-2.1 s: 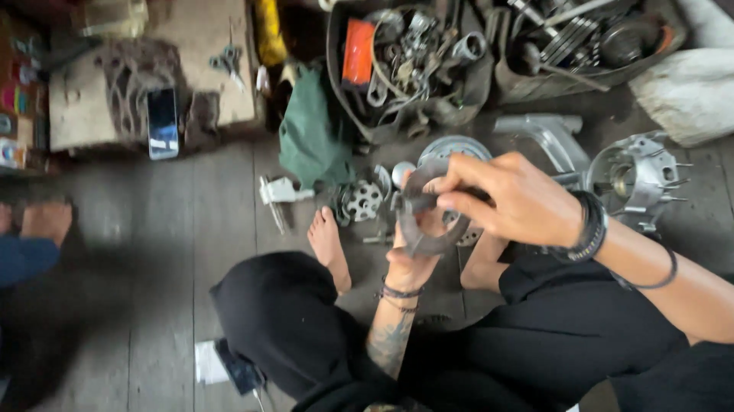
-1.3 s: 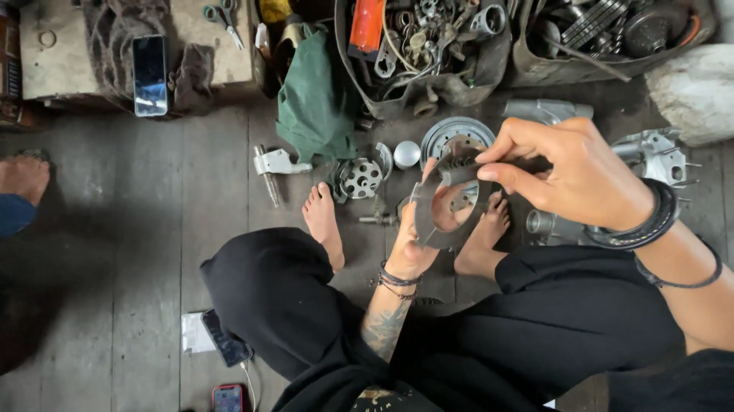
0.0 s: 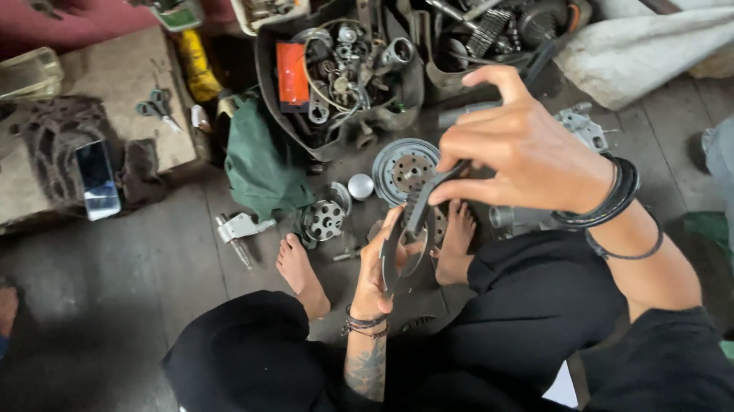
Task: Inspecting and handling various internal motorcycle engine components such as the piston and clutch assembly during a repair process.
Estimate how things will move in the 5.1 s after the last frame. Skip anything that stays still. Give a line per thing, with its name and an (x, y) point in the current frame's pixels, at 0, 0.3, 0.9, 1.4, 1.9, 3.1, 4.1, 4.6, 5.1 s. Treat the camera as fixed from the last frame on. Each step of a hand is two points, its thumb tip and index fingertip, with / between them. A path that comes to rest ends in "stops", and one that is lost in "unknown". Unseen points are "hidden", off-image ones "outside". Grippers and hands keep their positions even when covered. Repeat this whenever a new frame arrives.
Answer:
silver metal clutch ring plate: (405, 248) (407, 245) (408, 251) (412, 258) (404, 241) (353, 234) (384, 232) (388, 238) (390, 245)
dark cleaning brush: (434, 185) (436, 198) (425, 215) (428, 209) (411, 187) (408, 208) (383, 236) (391, 255) (397, 223)
left hand: (386, 312)/(412, 215) (395, 310)/(420, 220) (391, 318)/(407, 226) (402, 334)/(417, 240) (398, 318)/(385, 202) (373, 307)/(303, 206) (414, 302)/(347, 193) (388, 314)/(372, 188) (399, 319)/(369, 198)
right hand: (425, 212)/(449, 188) (434, 217)/(462, 184) (420, 223)/(449, 196) (424, 223)/(452, 189) (430, 184)/(440, 165) (419, 213)/(434, 209) (403, 245)/(407, 239) (413, 255)/(413, 247) (411, 226)/(425, 224)

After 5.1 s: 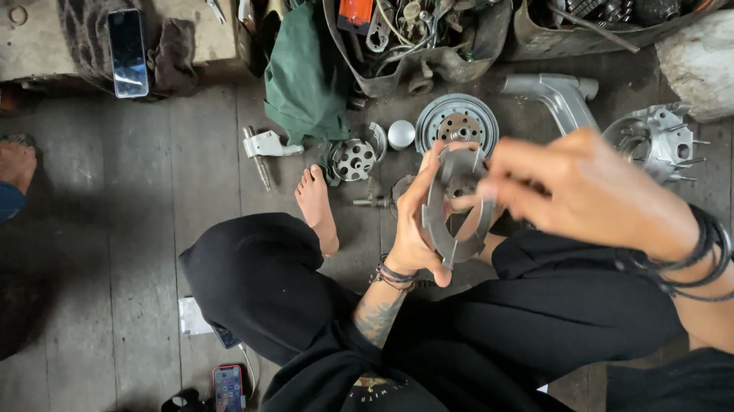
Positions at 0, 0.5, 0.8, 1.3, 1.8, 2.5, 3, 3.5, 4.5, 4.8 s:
silver metal clutch ring plate: (459, 206) (463, 200) (464, 200) (465, 194) (405, 173) (437, 177) (434, 173) (446, 178) (408, 171) (404, 175)
dark cleaning brush: (473, 183) (471, 158) (475, 163) (473, 153) (464, 183) (458, 212) (462, 221) (459, 203) (454, 206) (458, 195)
left hand: (446, 285)/(449, 147) (447, 275)/(444, 149) (457, 277)/(445, 143) (468, 274)/(441, 156) (415, 248)/(360, 128) (441, 252)/(400, 128) (433, 247)/(400, 121) (465, 263)/(424, 131) (407, 243)/(368, 122) (383, 244)/(365, 119)
right hand: (489, 191)/(505, 194) (486, 185)/(505, 187) (492, 184)/(516, 186) (493, 171)/(505, 168) (484, 193)/(499, 194) (479, 226)/(493, 220) (484, 230)/(490, 222) (479, 213)/(491, 208) (475, 219)/(494, 211) (483, 213)/(502, 198)

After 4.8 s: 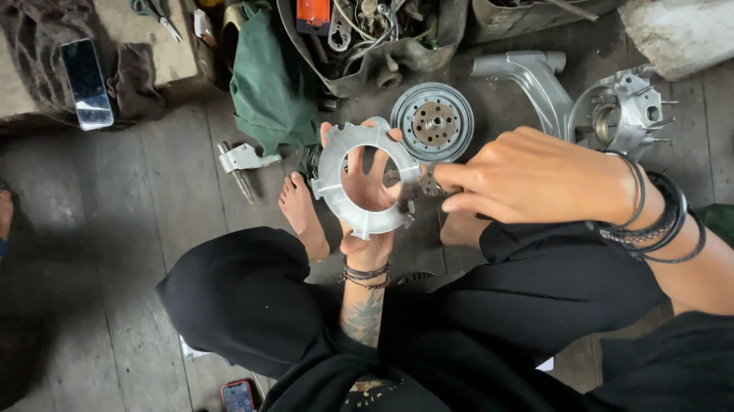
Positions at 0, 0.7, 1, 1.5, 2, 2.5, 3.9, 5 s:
silver metal clutch ring plate: (368, 179) (389, 180) (374, 183) (381, 184) (408, 195) (407, 199) (416, 218) (415, 205)
dark cleaning brush: (427, 191) (426, 222) (434, 182) (440, 193) (442, 147) (439, 155) (426, 187) (415, 190)
left hand: (352, 252)/(326, 127) (397, 257)/(352, 129) (375, 259)/(331, 131) (381, 265)/(350, 137) (388, 271)/(401, 151) (405, 278)/(386, 146) (447, 293)/(415, 200) (449, 282)/(425, 178)
right hand: (453, 207)/(469, 189) (452, 223)/(465, 210) (460, 189)/(473, 179) (459, 190)/(479, 188) (467, 157)/(481, 150) (460, 172)/(472, 166) (455, 202)/(455, 192) (438, 200)/(441, 193)

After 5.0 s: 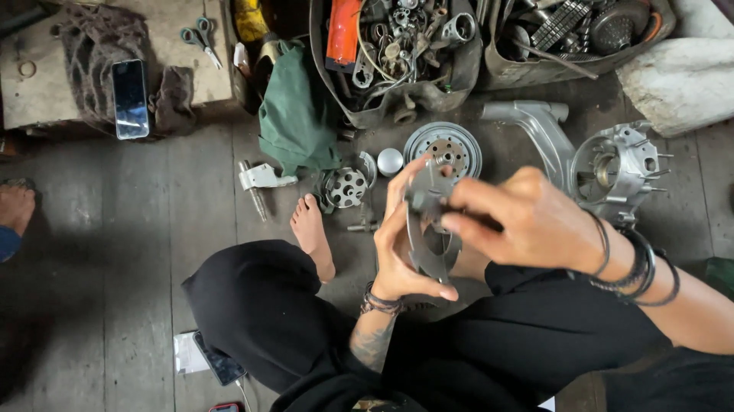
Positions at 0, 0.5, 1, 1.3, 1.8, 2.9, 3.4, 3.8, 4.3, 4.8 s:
silver metal clutch ring plate: (434, 220) (442, 220) (443, 225) (436, 222) (452, 228) (418, 219) (426, 227) (429, 224) (416, 218) (415, 208)
dark cleaning brush: (434, 206) (449, 195) (449, 186) (440, 224) (458, 188) (433, 210) (443, 187) (436, 184) (416, 223) (415, 229)
left hand: (463, 295)/(445, 195) (461, 301)/(449, 191) (460, 307)/(451, 194) (452, 306)/(454, 200) (474, 306)/(445, 190) (438, 297)/(412, 167) (425, 304)/(419, 168) (427, 298)/(446, 188) (411, 297)/(436, 189) (399, 274)/(424, 189)
right hand: (455, 217)/(459, 211) (459, 211)/(467, 206) (465, 205)/(475, 199) (458, 229)/(468, 223) (466, 197)/(475, 193) (452, 224)/(460, 217) (459, 204)/(469, 202) (447, 205)/(461, 207) (438, 228)/(449, 229) (438, 235)/(446, 230)

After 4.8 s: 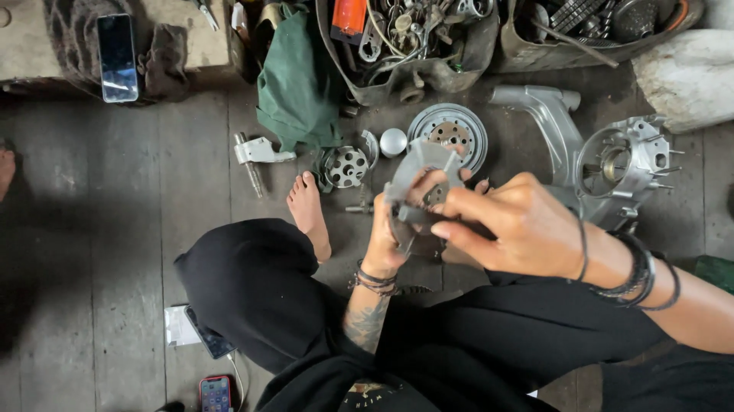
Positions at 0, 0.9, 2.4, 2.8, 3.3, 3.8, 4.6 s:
silver metal clutch ring plate: (422, 195) (397, 178) (403, 199) (404, 200) (425, 202) (433, 206) (434, 206)
dark cleaning brush: (423, 216) (422, 216) (443, 188) (448, 183) (442, 166) (436, 177) (442, 166)
left hand: (403, 262)/(430, 175) (383, 240)/(402, 141) (404, 279)/(378, 155) (395, 275)/(378, 152) (457, 282)/(408, 146) (476, 274)/(409, 160) (481, 268)/(427, 157)
right hand: (446, 224)/(456, 219) (444, 231)/(448, 221) (458, 195)/(477, 198) (468, 191)/(479, 202) (455, 176)/(472, 186) (451, 185)/(468, 196) (447, 180)/(467, 192)

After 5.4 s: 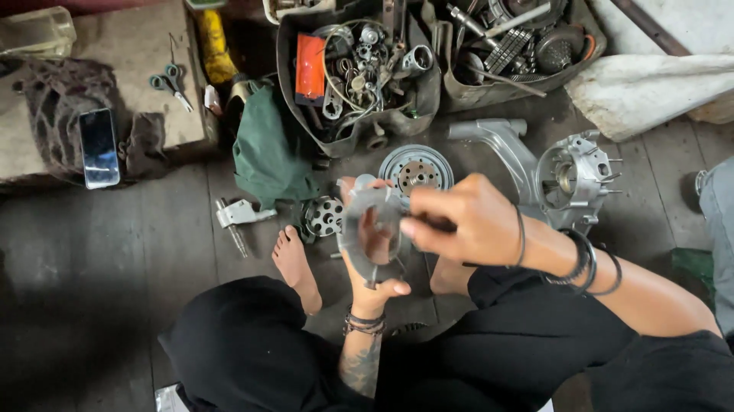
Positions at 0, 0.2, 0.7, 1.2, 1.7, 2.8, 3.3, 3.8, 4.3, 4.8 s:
silver metal clutch ring plate: (376, 233) (378, 240) (382, 238) (393, 241) (391, 234) (396, 225) (389, 214) (380, 234) (375, 214) (375, 217)
dark cleaning brush: (397, 212) (377, 237) (380, 233) (392, 193) (393, 199) (429, 182) (434, 133) (409, 181) (375, 196) (374, 193)
left hand: (419, 294)/(349, 188) (426, 302)/(380, 191) (432, 306)/(387, 207) (429, 307)/(386, 203) (424, 291)/(397, 200) (345, 230)/(387, 204) (400, 208)/(381, 191) (396, 247)/(389, 236) (381, 241)/(364, 230) (387, 246)/(365, 232)
right hand: (408, 224)/(424, 228) (393, 241)/(408, 241) (393, 239)/(408, 236) (400, 209)/(418, 212) (401, 208)/(416, 207) (418, 213)/(437, 203) (438, 161)/(460, 152) (423, 184)/(420, 175) (384, 201)/(388, 196) (381, 197)/(384, 194)

